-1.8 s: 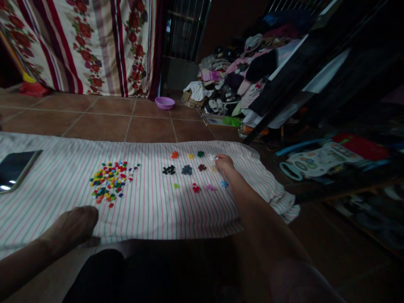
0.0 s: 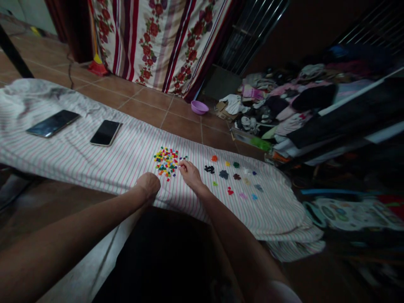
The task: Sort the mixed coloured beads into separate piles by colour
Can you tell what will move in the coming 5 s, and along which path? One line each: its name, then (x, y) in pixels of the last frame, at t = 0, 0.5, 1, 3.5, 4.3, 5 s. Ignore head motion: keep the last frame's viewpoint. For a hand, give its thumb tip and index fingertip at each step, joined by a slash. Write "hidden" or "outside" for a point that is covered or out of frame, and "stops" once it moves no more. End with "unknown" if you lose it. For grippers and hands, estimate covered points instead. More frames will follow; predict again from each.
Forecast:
white bead: hidden (183, 165) (183, 165) (250, 169) hidden hidden
right hand: (181, 167)/(178, 167) (184, 167)/(184, 166) (184, 168)/(184, 167) (249, 173)/(247, 167) (243, 168)/(238, 166) (178, 164)/(173, 164)

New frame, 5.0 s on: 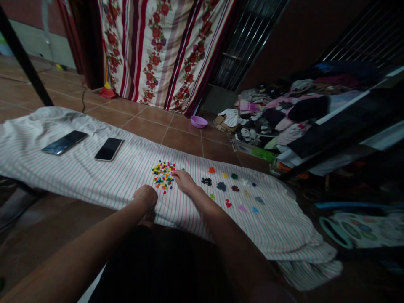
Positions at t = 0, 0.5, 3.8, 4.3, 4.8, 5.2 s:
right hand: (175, 177)/(170, 177) (172, 180)/(170, 179) (247, 188)/(244, 182) unknown

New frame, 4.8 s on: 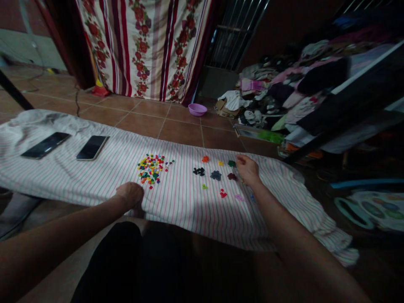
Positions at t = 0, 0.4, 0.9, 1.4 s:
left hand: (144, 209)/(139, 199) (141, 205)/(137, 197) (138, 211)/(136, 199) (135, 198)/(135, 195)
right hand: (239, 162)/(235, 157) (187, 166)/(181, 163) (170, 168)/(164, 166) (170, 168)/(166, 165)

